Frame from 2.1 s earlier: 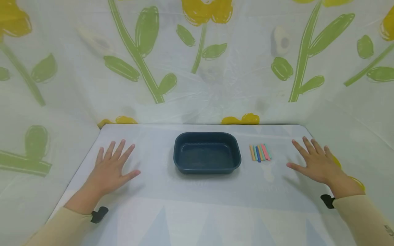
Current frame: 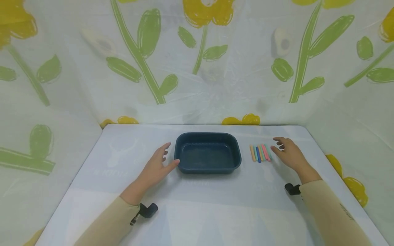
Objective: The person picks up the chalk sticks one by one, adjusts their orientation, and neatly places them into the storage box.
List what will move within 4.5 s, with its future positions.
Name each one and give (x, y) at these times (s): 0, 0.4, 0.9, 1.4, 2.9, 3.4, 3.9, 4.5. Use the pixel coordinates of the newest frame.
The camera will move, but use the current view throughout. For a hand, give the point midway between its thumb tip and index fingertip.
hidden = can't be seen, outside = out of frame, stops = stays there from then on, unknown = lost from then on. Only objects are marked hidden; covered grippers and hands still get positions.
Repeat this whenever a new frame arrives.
mint green chalk stick: (269, 152) (269, 152) (269, 152) (269, 152) (273, 151) (272, 148) (265, 141) (248, 133)
left hand: (174, 152) (178, 154) (180, 156) stops
right hand: (272, 144) (270, 143) (268, 144) (266, 148) (272, 148) (270, 144) (263, 137) (246, 130)

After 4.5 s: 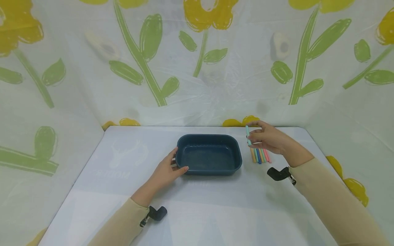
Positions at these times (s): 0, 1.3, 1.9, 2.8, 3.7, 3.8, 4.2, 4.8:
mint green chalk stick: (248, 135) (205, 146) (199, 155) (198, 157) stops
right hand: (246, 131) (203, 143) (197, 153) (196, 155) (200, 152) (202, 152) (208, 148) (225, 146)

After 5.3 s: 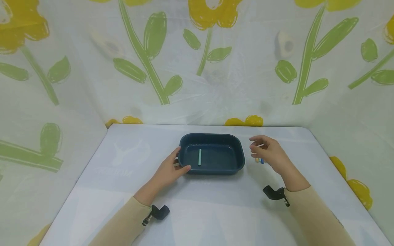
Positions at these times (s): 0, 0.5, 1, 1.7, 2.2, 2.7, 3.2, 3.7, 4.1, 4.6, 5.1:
pale pink chalk stick: (271, 155) (271, 155) (271, 155) (271, 155) (271, 154) (272, 155) (273, 155) (273, 152) (269, 148) (263, 144) (250, 139)
right hand: (249, 144) (265, 143) (272, 146) (269, 153) (269, 155) (270, 155) (271, 154) (271, 149) (267, 145) (262, 141) (248, 136)

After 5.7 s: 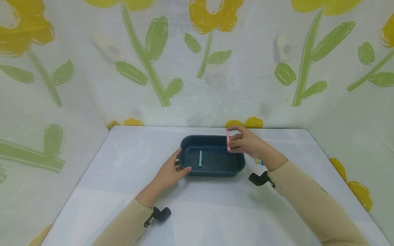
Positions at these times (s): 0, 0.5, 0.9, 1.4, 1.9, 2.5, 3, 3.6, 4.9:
pale pink chalk stick: (228, 141) (214, 146) (208, 152) (204, 157) stops
right hand: (227, 137) (213, 143) (207, 149) (202, 154) (201, 156) (203, 155) (206, 152) (217, 147) (262, 145)

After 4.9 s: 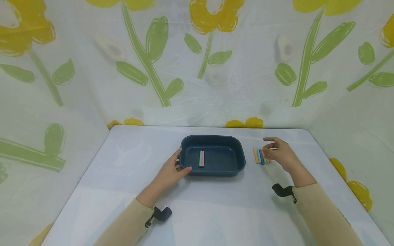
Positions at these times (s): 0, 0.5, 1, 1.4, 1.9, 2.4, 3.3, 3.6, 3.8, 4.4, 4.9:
coral pink chalk stick: (268, 155) (268, 155) (268, 155) (268, 155) (268, 155) (270, 155) (264, 149) (256, 146) (249, 144) (226, 144) (213, 149)
right hand: (262, 145) (268, 147) (268, 151) (267, 152) (267, 154) (268, 153) (263, 145) (254, 143) (247, 141) (224, 139) (212, 145)

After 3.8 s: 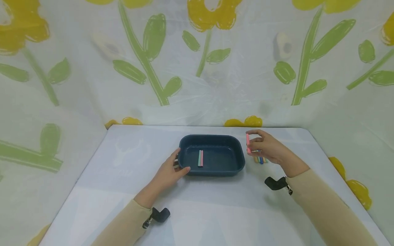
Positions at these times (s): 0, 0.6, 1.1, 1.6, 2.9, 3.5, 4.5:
coral pink chalk stick: (248, 143) (225, 143) (212, 148) (206, 155) (204, 159) stops
right hand: (246, 140) (223, 139) (211, 145) (205, 152) (204, 155) (208, 149) (233, 142)

